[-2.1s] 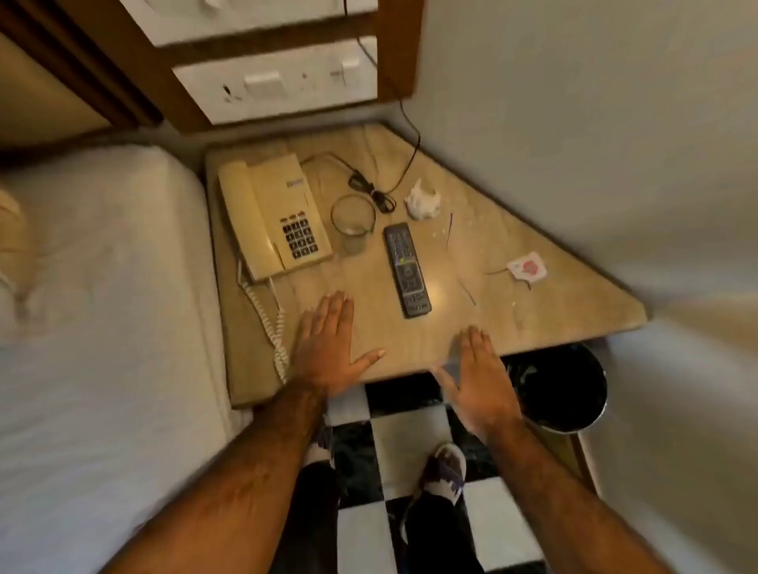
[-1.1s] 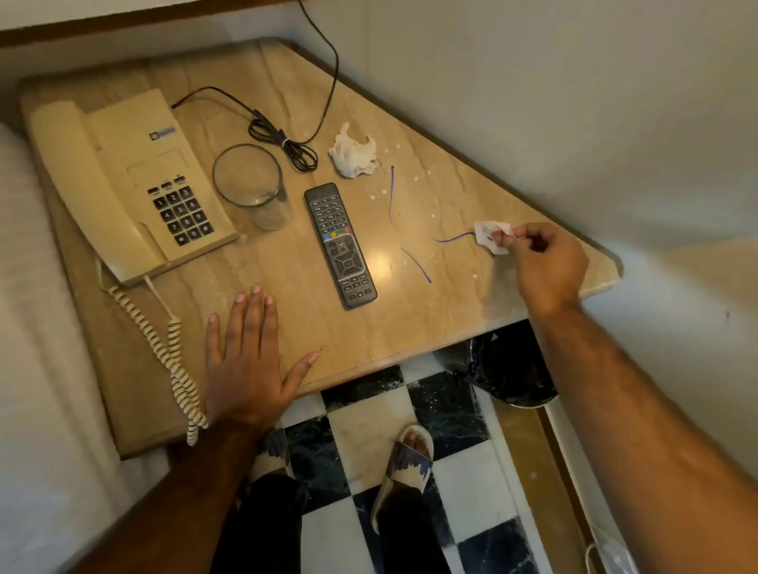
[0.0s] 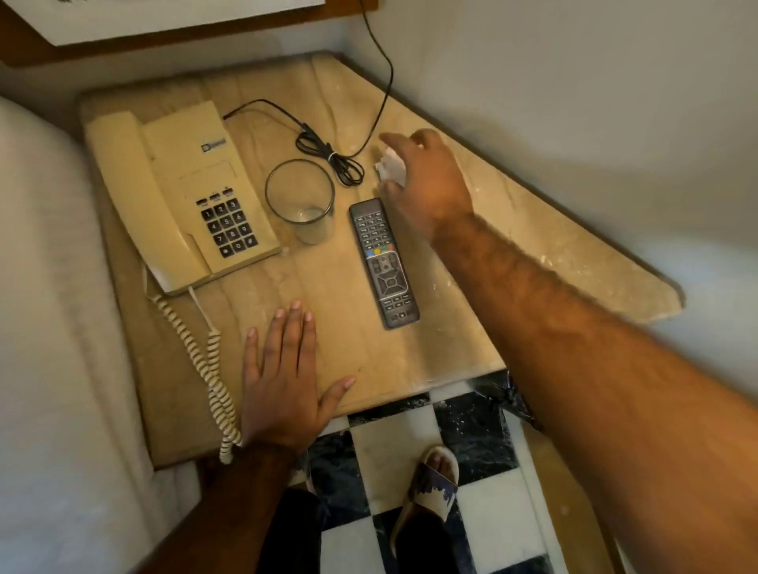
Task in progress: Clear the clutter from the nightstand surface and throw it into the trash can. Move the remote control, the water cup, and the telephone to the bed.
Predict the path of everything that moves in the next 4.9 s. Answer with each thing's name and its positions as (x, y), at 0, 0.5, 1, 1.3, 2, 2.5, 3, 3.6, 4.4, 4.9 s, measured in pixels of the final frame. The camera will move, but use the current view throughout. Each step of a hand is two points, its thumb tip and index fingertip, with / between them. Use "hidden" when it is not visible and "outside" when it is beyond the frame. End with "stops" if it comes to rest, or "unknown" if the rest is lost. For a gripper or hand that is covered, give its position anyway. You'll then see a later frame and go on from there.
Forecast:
crumpled white tissue: (392, 168) (608, 382) hidden hidden hidden hidden hidden hidden hidden hidden
black remote control: (384, 263) (384, 263) (384, 263) (384, 263) (374, 248) (129, 337) outside outside stops
clear drinking glass: (303, 202) (303, 202) (303, 202) (303, 202) (303, 202) (303, 202) (303, 202) (260, 211) outside outside
left hand: (346, 370)/(302, 316) (342, 371)/(299, 314) (345, 371)/(302, 313) (347, 371)/(303, 314) (396, 269)/(361, 224) (146, 359)/(87, 326) outside (304, 220)/(246, 202) (73, 310)/outside (119, 224)/(127, 231)
right hand: (387, 179)/(386, 140) (598, 389)/(607, 372) (486, 356)/(489, 321) (414, 272)/(423, 227) (416, 271)/(421, 228) (414, 272)/(422, 229) (414, 272)/(424, 228) (414, 272)/(422, 229) (409, 274)/(421, 230) (219, 216)/(218, 212)

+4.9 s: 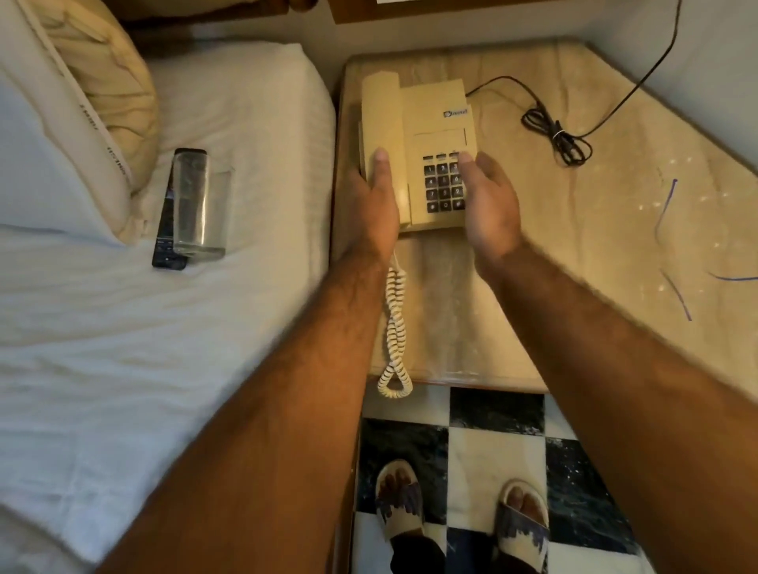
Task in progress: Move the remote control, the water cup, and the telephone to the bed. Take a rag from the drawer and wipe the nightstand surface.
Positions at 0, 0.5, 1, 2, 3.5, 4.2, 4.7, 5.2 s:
beige corded telephone: (418, 154) (207, 355) (168, 357) (209, 350) stops
lime green rag: hidden hidden hidden hidden (443, 415) (535, 246) stops
left hand: (383, 149)/(369, 164) (136, 380)/(143, 367) (161, 379)/(136, 356) (470, 258)/(426, 216) stops
right hand: (462, 158)/(451, 160) (243, 422)/(237, 372) (306, 383)/(306, 351) (475, 382)/(481, 379) (464, 439)/(462, 413) (549, 196)/(552, 164) unknown

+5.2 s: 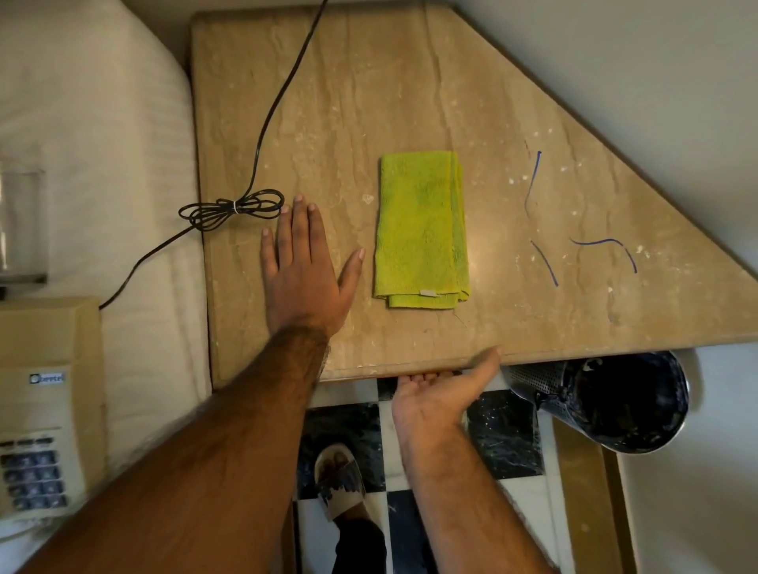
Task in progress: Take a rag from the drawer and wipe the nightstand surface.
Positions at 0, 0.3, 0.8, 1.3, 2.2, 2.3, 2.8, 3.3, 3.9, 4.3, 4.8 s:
beige corded telephone: (28, 409) (28, 409) (28, 409) (28, 409) (28, 409) (28, 409) (28, 409) (28, 409) (28, 409) (28, 409) outside
lime green rag: (422, 230) (422, 230) (457, 305) (517, 162) (679, 277) (668, 273) (672, 268) (633, 239) (516, 185) (576, 241) (573, 251)
left hand: (356, 248)/(308, 207) (355, 247)/(305, 205) (354, 249)/(306, 208) (352, 250)/(304, 207) (355, 249)/(305, 205) (355, 250)/(305, 206) (356, 250)/(305, 206) (355, 249)/(305, 206) (354, 254)/(306, 210) (358, 251)/(307, 210) outside
right hand: (486, 340)/(451, 337) (413, 339)/(408, 374) (423, 306)/(459, 255) (483, 163)/(514, 116) (650, 265)/(706, 248) (650, 247)/(713, 257) (655, 245)/(716, 253) (598, 211)/(657, 219) (480, 183)/(519, 147) (541, 234)/(583, 206) (28, 454)/(67, 411)

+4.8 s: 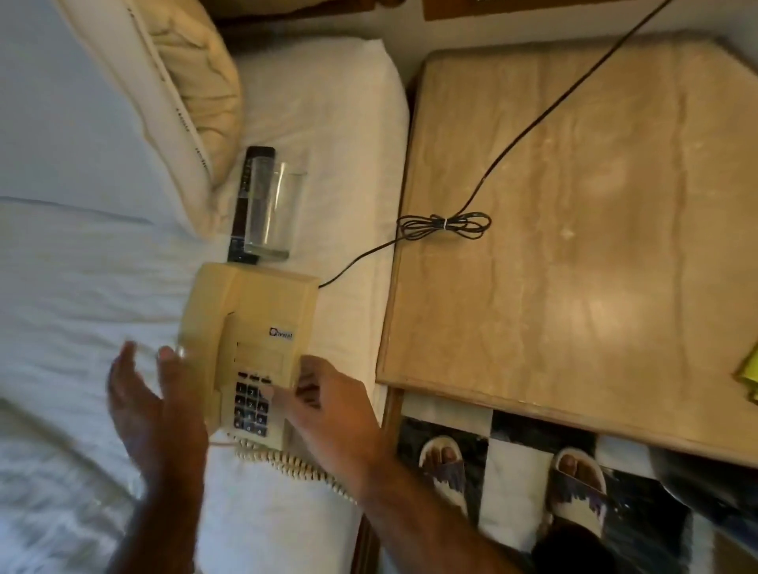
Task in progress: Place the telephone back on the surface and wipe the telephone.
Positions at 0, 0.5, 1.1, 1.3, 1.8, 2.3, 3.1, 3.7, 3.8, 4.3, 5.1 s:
beige corded telephone: (246, 353) (403, 359) (503, 161) stops
lime green rag: (750, 372) (750, 372) (750, 372) (750, 372) outside (556, 168) (505, 102) (514, 180) (562, 111) (543, 211) (513, 322)
left hand: (164, 355)/(152, 350) (370, 403)/(345, 366) (464, 163)/(454, 177) (501, 164)/(451, 154) outside (504, 162)/(482, 156) (506, 98)/(497, 64) (495, 183)/(482, 151) (542, 117)/(529, 84) (519, 237)/(518, 205) (366, 230)/(332, 200)
right hand: (268, 388)/(285, 362) (472, 387)/(464, 352) (555, 185)/(550, 163) (588, 195)/(602, 169) outside (543, 208)/(549, 180) (523, 245)/(571, 150) (528, 245)/(574, 150) (531, 242)/(568, 160) (536, 243)/(566, 163) (602, 292)/(659, 245)

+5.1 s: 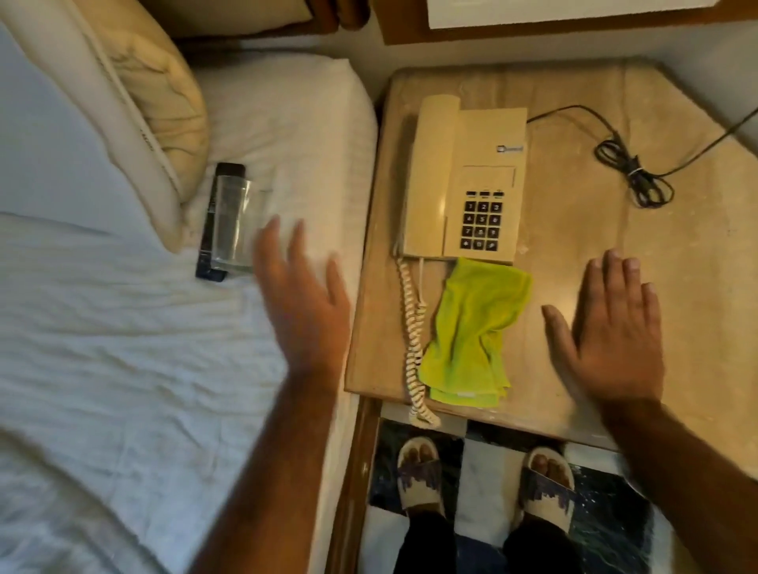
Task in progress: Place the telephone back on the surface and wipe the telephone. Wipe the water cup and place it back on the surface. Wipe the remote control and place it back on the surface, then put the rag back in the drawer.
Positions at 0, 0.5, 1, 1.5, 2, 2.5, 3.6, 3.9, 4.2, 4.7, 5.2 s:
black remote control: (218, 222) (218, 222) (218, 222) (218, 222) (218, 222) (218, 222) (218, 222) (218, 222) (223, 219) (335, 264) (603, 366)
clear drinking glass: (239, 224) (277, 232) (599, 332) (656, 341) (649, 323) (650, 327) (578, 203) stops
lime green rag: (474, 333) (474, 333) (477, 323) (609, 351) (588, 372) (592, 319) (468, 329) (473, 320) (469, 331) stops
left hand: (327, 251)/(294, 221) (305, 241)/(252, 221) (529, 325)/(493, 285) (657, 343)/(633, 291) (596, 289)/(626, 319) (601, 270)/(616, 283) (502, 348)/(467, 305) (505, 323)/(472, 304) (268, 243)/(237, 233) (348, 301)/(325, 287) (559, 356)/(526, 322)
right hand: (553, 306)/(605, 261) (556, 303)/(593, 264) (631, 291)/(580, 297) (638, 305)/(585, 320) (621, 301)/(619, 284) (619, 293)/(609, 284) (537, 226)/(582, 170) (553, 275)/(611, 235) (547, 319)/(595, 275) (554, 315)/(567, 292) (653, 316)/(592, 308)

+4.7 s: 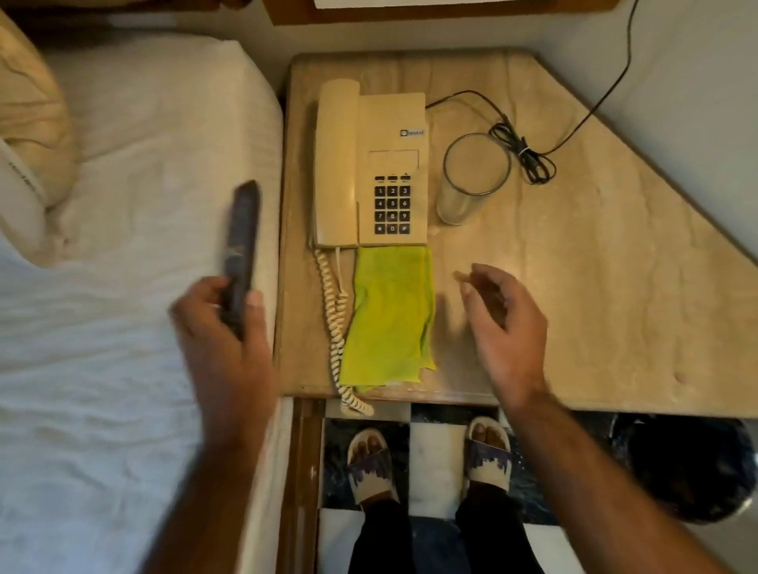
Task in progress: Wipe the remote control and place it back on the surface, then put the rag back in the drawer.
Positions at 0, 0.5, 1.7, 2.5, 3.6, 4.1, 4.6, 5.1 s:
black remote control: (240, 260) (515, 331) (517, 390) (507, 264) stops
brown wooden drawer: hidden hidden hidden hidden (420, 425) (432, 458) stops
lime green rag: (390, 315) (390, 315) (526, 299) (398, 308) (398, 321) (398, 321) (423, 326) (438, 459)
left hand: (255, 297)/(230, 285) (468, 326)/(440, 298) (530, 307)/(527, 307) (423, 326)/(396, 289) (442, 454)/(453, 471) (412, 390)/(417, 413) (431, 322)/(410, 315) (436, 453)/(421, 431)
right hand: (465, 289)/(475, 266) (545, 279)/(498, 279) (532, 301)/(495, 305) (509, 227)/(511, 237) (554, 288)/(587, 248) stops

